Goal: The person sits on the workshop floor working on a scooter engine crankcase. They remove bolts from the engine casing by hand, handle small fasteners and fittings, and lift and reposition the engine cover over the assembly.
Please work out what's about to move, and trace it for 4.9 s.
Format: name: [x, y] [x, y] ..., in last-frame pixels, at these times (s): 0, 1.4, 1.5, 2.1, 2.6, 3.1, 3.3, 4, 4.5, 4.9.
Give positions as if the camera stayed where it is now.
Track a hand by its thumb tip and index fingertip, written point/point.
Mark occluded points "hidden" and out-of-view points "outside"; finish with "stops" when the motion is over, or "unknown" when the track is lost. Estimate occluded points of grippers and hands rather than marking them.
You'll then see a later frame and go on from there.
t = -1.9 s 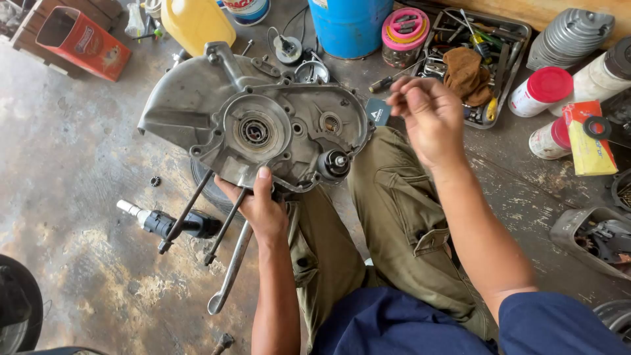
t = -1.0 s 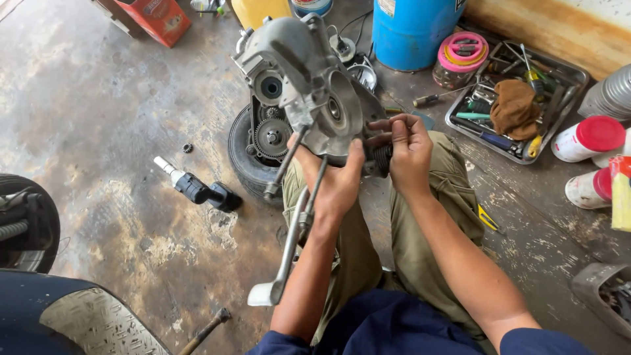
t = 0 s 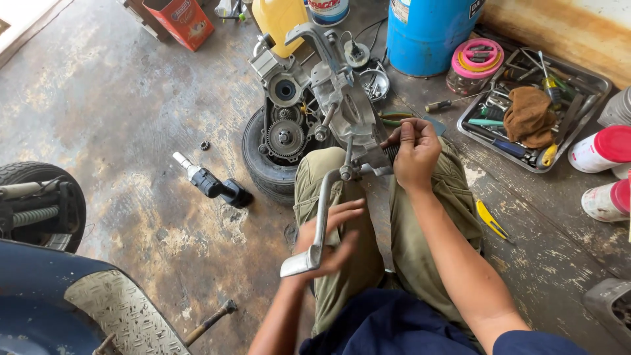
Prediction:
grey metal crankcase half with kick-start lever: [347, 104] [343, 105] [343, 103] [351, 118] [357, 119] [359, 105] [369, 107] [379, 119] [382, 121] [383, 124]
steel hex nut: [346, 173] [385, 176] [395, 176] [373, 205] [386, 180] [436, 171] [481, 158] [445, 180] stops
steel hex nut: [321, 133] [362, 140] [377, 140] [357, 171] [371, 142] [426, 131] [480, 114] [443, 144] [443, 148] [449, 144]
left hand: [356, 236]/[362, 212] [300, 51]/[308, 42] [299, 53]/[308, 44] [322, 67]/[330, 56] [326, 69]/[339, 66] [326, 56]/[335, 52] [345, 40]/[339, 40] [360, 59]/[362, 53] [362, 68]/[363, 65] [365, 72]/[366, 70]
right hand: [409, 122]/[404, 123] [403, 121]/[403, 119] [412, 117]/[411, 115] [412, 137]/[407, 135] [414, 124]/[412, 115] [413, 115]/[408, 106] [443, 106]/[443, 96] [431, 118]/[426, 111] [432, 123]/[427, 118] [487, 113]/[477, 112]

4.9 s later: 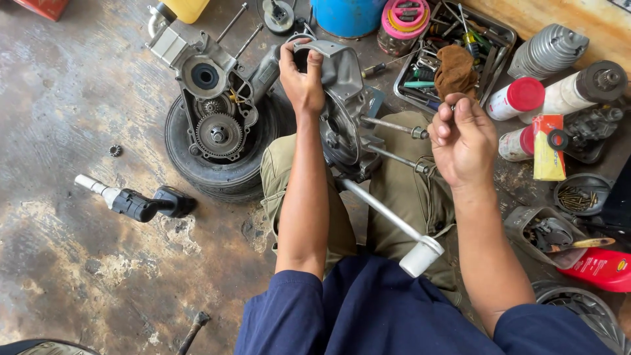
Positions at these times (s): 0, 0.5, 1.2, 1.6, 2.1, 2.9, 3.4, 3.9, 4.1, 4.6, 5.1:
steel hex nut: [422, 169] [421, 164] [418, 162] hidden hidden [416, 162] [412, 157] [416, 157] stops
steel hex nut: [419, 132] [418, 127] [417, 124] [416, 125] [418, 124] [413, 125] [407, 120] [406, 119] [407, 119] [409, 120] [414, 118]
right hand: [465, 102]/[453, 101] [463, 100]/[451, 120] [414, 136]/[413, 116] [399, 139]/[424, 114] [409, 140]/[421, 104] [431, 138]/[429, 112] [399, 166]/[426, 137] [413, 170]/[426, 149] [413, 168]/[424, 150] [417, 170]/[422, 145] [423, 170]/[418, 153]

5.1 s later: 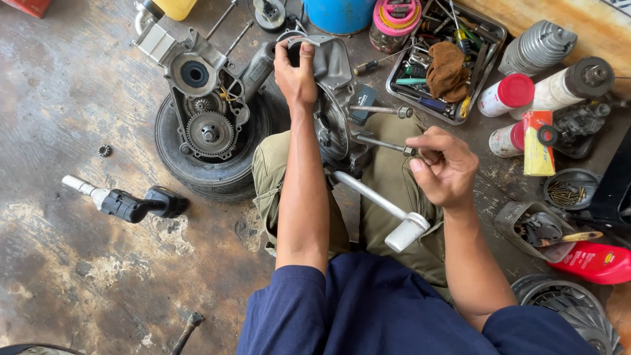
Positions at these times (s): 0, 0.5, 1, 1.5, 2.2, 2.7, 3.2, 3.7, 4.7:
right hand: [415, 163]/[410, 146] [408, 162]/[415, 149] [405, 162]/[414, 149] [402, 161]/[420, 149] [408, 164]/[409, 149] [401, 165]/[415, 144] [406, 164]/[407, 148] [401, 161]/[417, 151] [408, 165]/[401, 153]

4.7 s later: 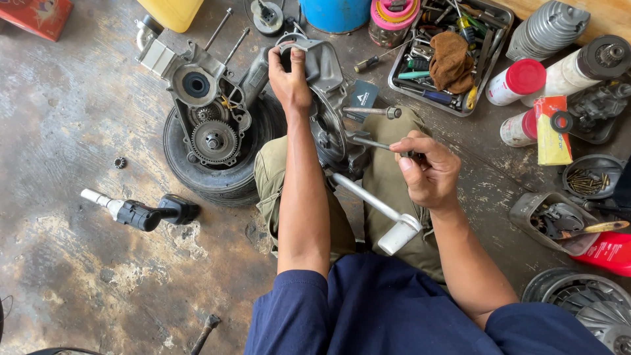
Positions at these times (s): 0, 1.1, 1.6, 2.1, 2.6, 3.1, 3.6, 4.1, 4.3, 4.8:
steel hex nut: [406, 153] [410, 154] [409, 155] [432, 128] [426, 111] [429, 112] stops
right hand: [401, 162]/[392, 151] [393, 158]/[410, 146] [396, 158]/[412, 146] [443, 115]/[428, 127] [392, 134]/[409, 111] [430, 102]/[414, 81] [382, 125]/[401, 109] [383, 132]/[396, 90] [394, 129]/[391, 95] [385, 122]/[401, 105]

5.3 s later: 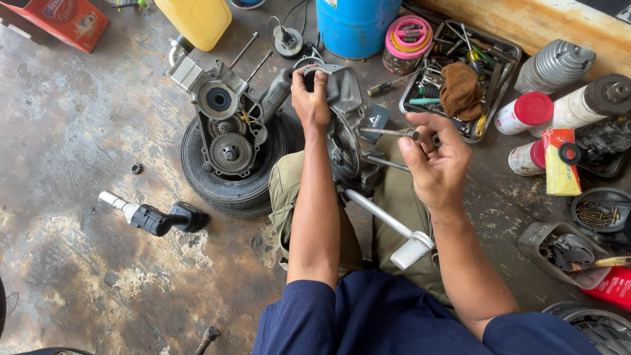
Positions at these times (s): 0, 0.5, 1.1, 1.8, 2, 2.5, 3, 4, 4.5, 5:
grey metal crankcase half with kick-start lever: [344, 128] [345, 129] [344, 128] [333, 134] [300, 158] [229, 197] [268, 174] [274, 127] [244, 144] [229, 156]
steel hex nut: [413, 135] [412, 136] [415, 136] [427, 146] [404, 146] [304, 162] [326, 163] [328, 150] [310, 157] [298, 156]
left hand: [323, 71]/[318, 69] [323, 72]/[318, 70] [325, 71]/[318, 69] [316, 74]/[307, 69] [277, 93]/[267, 88] [200, 132]/[197, 128] [226, 124]/[222, 116] [219, 98]/[215, 87] [217, 106]/[207, 96] [214, 104]/[202, 92]
right hand: [401, 144]/[408, 119] [407, 148]/[411, 124] [403, 146]/[413, 120] [416, 152]/[416, 134] [400, 154]/[393, 133] [302, 168]/[293, 157] [322, 171]/[315, 160] [324, 158]/[320, 147] [301, 164]/[295, 154] [287, 162]/[285, 152]

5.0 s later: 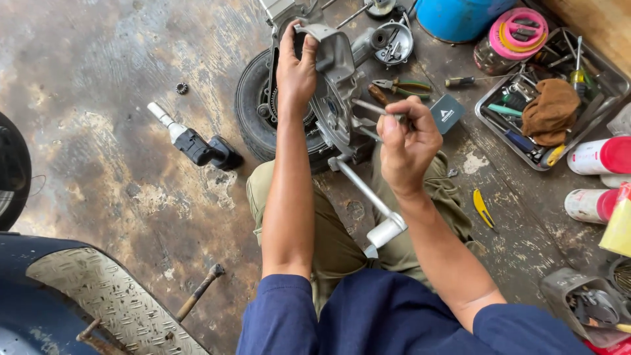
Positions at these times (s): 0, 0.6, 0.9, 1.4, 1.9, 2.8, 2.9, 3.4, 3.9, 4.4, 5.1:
grey metal crankcase half with kick-start lever: [333, 95] [318, 106] [316, 104] [317, 103] [324, 101] [328, 102] [327, 104] [330, 107] stops
steel hex nut: [400, 118] [390, 115] [389, 112] [390, 115] [389, 115] [389, 116] [384, 120] stops
left hand: [313, 37]/[298, 20] [328, 42]/[308, 24] [327, 41]/[310, 29] [331, 41]/[310, 29] [328, 39]/[305, 23] [330, 38]/[306, 10] [330, 41]/[319, 21] [327, 39]/[327, 28] [326, 41]/[331, 28] stops
right hand: [384, 122]/[387, 110] [376, 117]/[373, 108] [377, 116]/[384, 101] [383, 121]/[394, 107] [381, 117]/[394, 115] [385, 126]/[380, 107] [374, 131]/[382, 101] [372, 120]/[388, 118] [375, 122]/[391, 115] [377, 124]/[389, 113] [381, 126]/[384, 110]

